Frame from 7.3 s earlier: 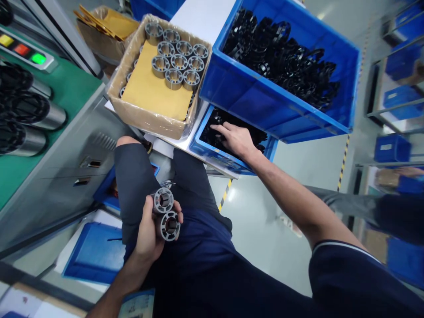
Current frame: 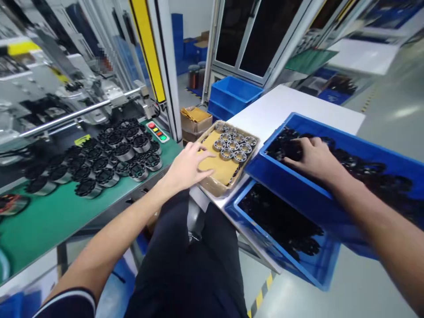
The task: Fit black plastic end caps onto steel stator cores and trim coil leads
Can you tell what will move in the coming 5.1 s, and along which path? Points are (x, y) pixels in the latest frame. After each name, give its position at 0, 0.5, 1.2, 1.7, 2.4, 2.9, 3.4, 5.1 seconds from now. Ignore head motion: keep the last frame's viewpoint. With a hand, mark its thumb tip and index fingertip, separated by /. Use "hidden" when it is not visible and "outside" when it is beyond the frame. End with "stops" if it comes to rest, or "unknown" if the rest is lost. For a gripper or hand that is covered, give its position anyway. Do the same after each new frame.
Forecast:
steel stator core: (219, 146) hidden hidden (202, 219) (147, 244) (153, 245) hidden (167, 214)
steel stator core: (225, 138) hidden hidden (207, 194) hidden hidden hidden (166, 248)
black plastic end cap: hidden hidden hidden hidden (160, 247) (167, 247) (178, 244) (175, 214)
black plastic end cap: hidden hidden hidden hidden (187, 289) (190, 281) (197, 273) (177, 248)
left hand: (211, 169)/(213, 157) (225, 147)/(224, 141) (223, 153)/(219, 143) (200, 186)/(218, 193) (159, 279)/(161, 214) (165, 278)/(165, 219) unknown
right hand: (281, 153)/(290, 142) (280, 154)/(273, 138) (296, 151)/(294, 135) (298, 144)/(324, 148) (160, 279)/(159, 233) (162, 279)/(166, 237) (171, 267)/(175, 232) (173, 273)/(176, 232)

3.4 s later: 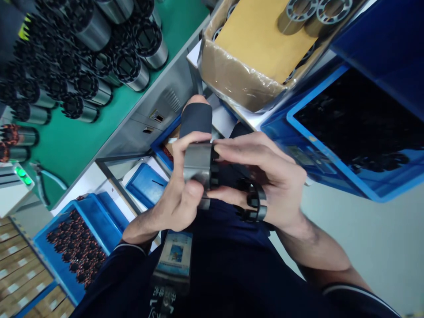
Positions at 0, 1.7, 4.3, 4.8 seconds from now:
steel stator core: hidden (187, 132) (221, 165) (241, 167)
steel stator core: hidden (195, 170) (224, 189) (225, 192)
black plastic end cap: (214, 165) (202, 128) hidden (225, 162)
black plastic end cap: (252, 201) (211, 170) hidden hidden
right hand: (205, 190)/(209, 149) (207, 193)/(209, 149) (345, 113)/(344, 93) (281, 166)/(278, 150)

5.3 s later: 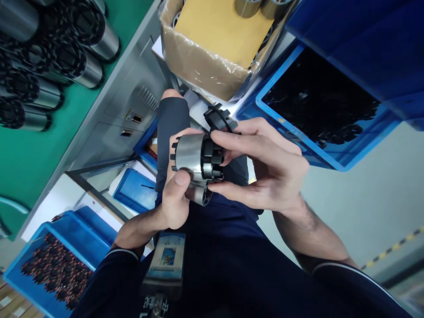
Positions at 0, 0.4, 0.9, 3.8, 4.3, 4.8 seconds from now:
steel stator core: (190, 156) (191, 155) (197, 159) hidden hidden (45, 180)
black plastic end cap: (219, 120) (215, 124) (224, 116) (195, 174) hidden hidden
left hand: (201, 154)/(200, 137) (176, 137)/(189, 137) (194, 146)/(193, 140) unknown
right hand: (205, 186)/(206, 135) (199, 185)/(209, 125) (208, 192)/(213, 128) (201, 194)/(198, 164) unknown

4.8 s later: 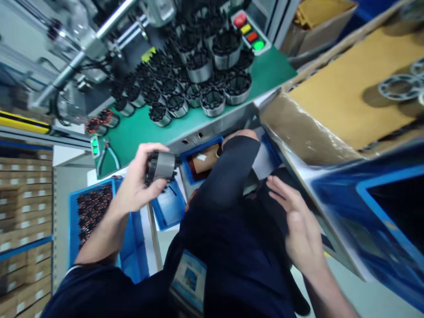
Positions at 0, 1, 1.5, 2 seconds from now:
steel stator core: (164, 165) (143, 125) (141, 114) hidden
left hand: (171, 180)/(169, 151) (144, 126)/(140, 122) (143, 116)/(138, 112) (204, 111)/(196, 87)

